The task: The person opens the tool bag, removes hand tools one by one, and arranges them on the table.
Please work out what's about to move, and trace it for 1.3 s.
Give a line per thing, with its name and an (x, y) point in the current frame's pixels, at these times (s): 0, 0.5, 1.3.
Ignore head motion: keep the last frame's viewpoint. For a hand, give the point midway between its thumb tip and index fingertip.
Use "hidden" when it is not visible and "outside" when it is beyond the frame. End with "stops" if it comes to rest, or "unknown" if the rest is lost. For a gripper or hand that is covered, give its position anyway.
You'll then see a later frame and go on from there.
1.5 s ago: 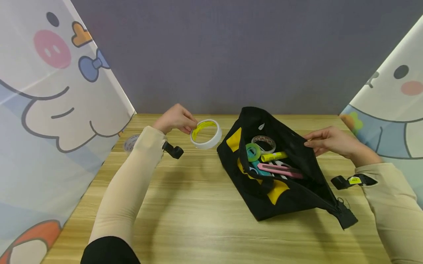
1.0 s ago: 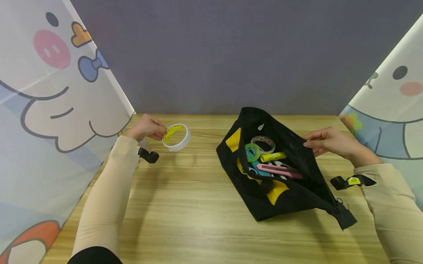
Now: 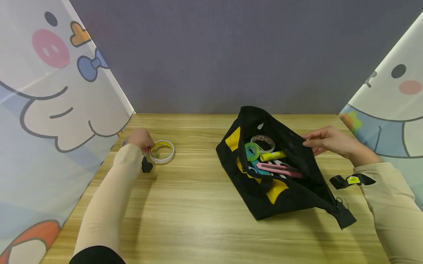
left hand: (145, 149) (146, 147) (201, 116)

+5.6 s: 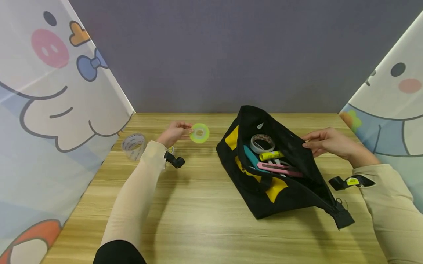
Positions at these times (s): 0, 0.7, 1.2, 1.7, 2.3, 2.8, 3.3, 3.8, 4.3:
small green tape roll: (200, 133) (189, 154) stops
left hand: (192, 129) (185, 148) (186, 150) (194, 136) (234, 109) (273, 100) (275, 117) (267, 137) (257, 140)

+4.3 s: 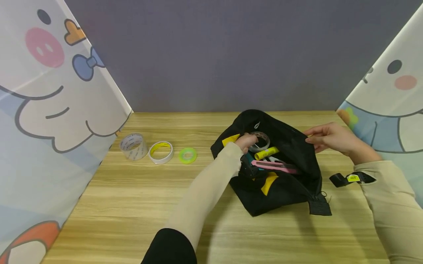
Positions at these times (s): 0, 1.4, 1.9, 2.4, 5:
white tape roll with red-printed core: (259, 142) (275, 137) (278, 133) (248, 131) (114, 180)
left hand: (256, 138) (267, 129) (267, 123) (235, 122) (89, 171)
right hand: (311, 137) (317, 125) (320, 122) (321, 123) (318, 129)

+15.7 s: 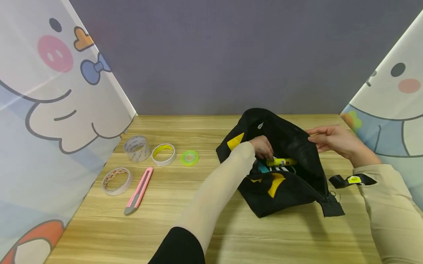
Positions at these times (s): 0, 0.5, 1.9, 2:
yellow glue stick: (282, 162) (282, 162) (272, 130) hidden
left hand: (277, 160) (277, 163) (262, 134) unknown

